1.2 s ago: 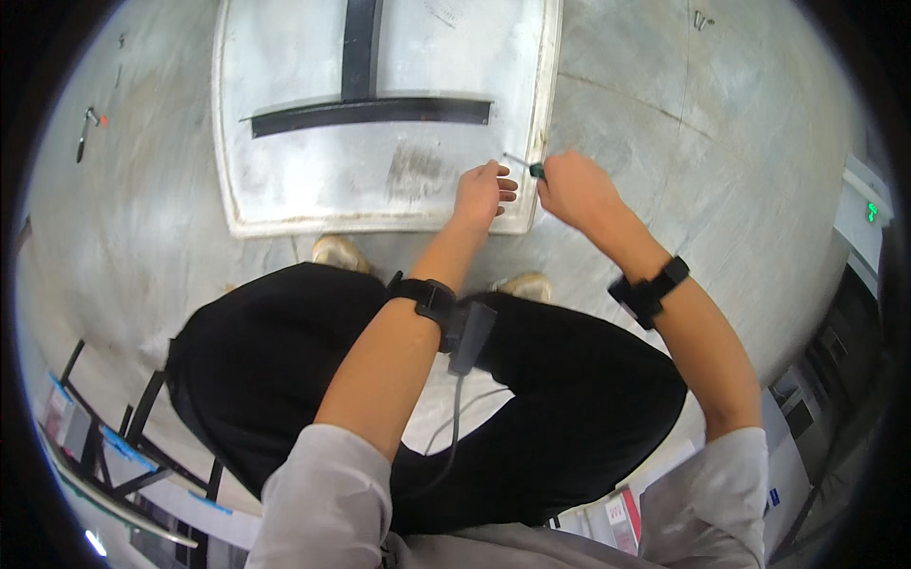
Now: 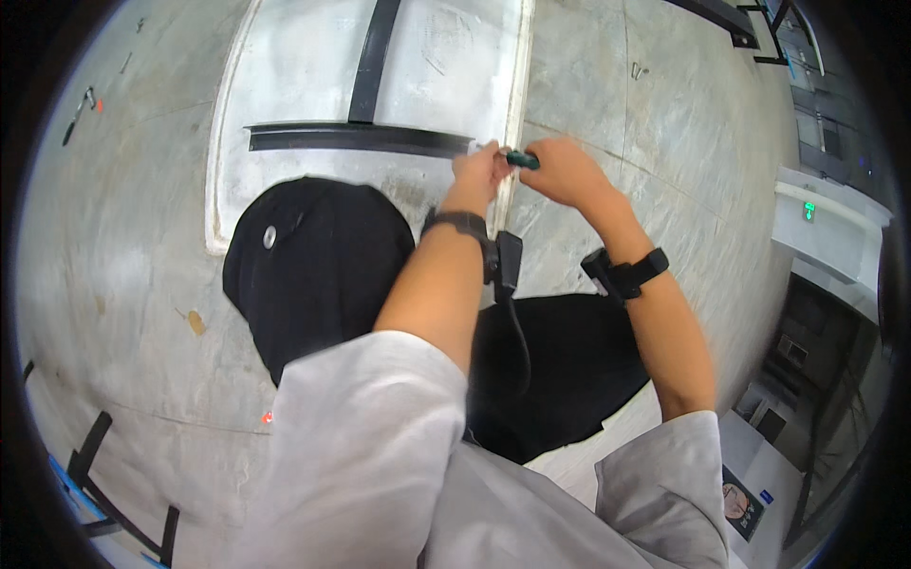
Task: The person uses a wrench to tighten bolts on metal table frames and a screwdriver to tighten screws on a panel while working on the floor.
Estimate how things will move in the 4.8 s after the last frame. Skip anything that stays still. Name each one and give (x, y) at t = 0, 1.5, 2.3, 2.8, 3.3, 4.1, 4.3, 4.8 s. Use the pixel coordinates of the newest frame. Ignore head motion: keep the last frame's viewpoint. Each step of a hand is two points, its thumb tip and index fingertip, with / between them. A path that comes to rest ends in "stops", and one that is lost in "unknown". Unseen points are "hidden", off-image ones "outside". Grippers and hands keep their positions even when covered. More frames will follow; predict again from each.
green-handled screwdriver: (517, 158) (505, 180) (507, 162) (499, 160) (504, 160) (509, 163) (515, 159) (508, 169)
left hand: (496, 142)/(501, 147) (484, 160)/(499, 167) (482, 155)/(501, 160) (479, 155)/(494, 158) (484, 154)/(499, 155) (495, 151)/(510, 155) (499, 155)/(513, 158) (492, 159)/(502, 163)
right hand: (529, 164)/(540, 160) (515, 196)/(523, 188) (514, 160)/(517, 173) (502, 165)/(511, 175) (507, 156)/(505, 175) (521, 160)/(517, 188) (529, 161)/(526, 182) (525, 170)/(525, 190)

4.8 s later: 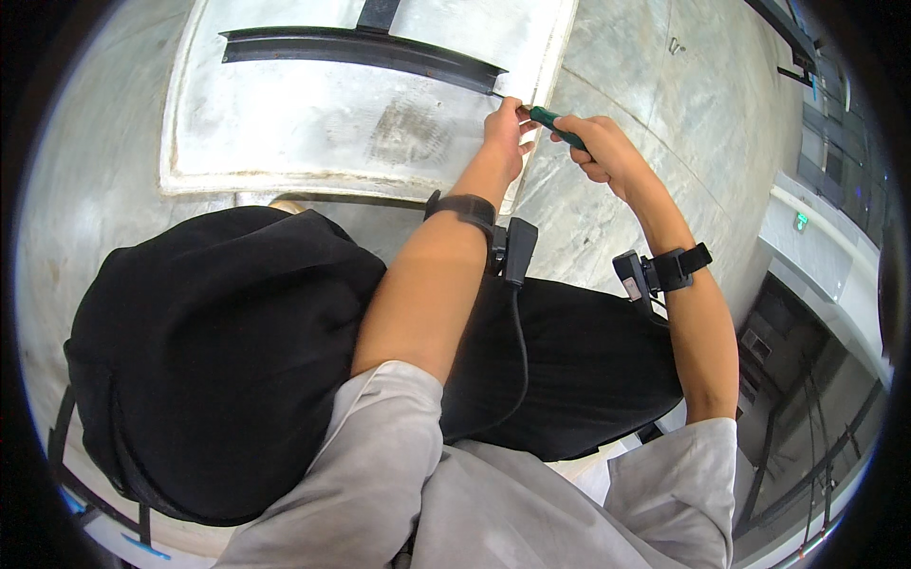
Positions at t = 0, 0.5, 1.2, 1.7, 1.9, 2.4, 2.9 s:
green-handled screwdriver: (539, 115) (536, 116) (539, 111) (532, 108) (530, 116) (539, 111) (539, 95)
right hand: (565, 121)/(559, 142) (563, 127)/(559, 147) (557, 127)/(560, 144) (548, 122)/(543, 123) (547, 141)/(548, 116) (560, 107)/(557, 131) (558, 105)/(573, 110)

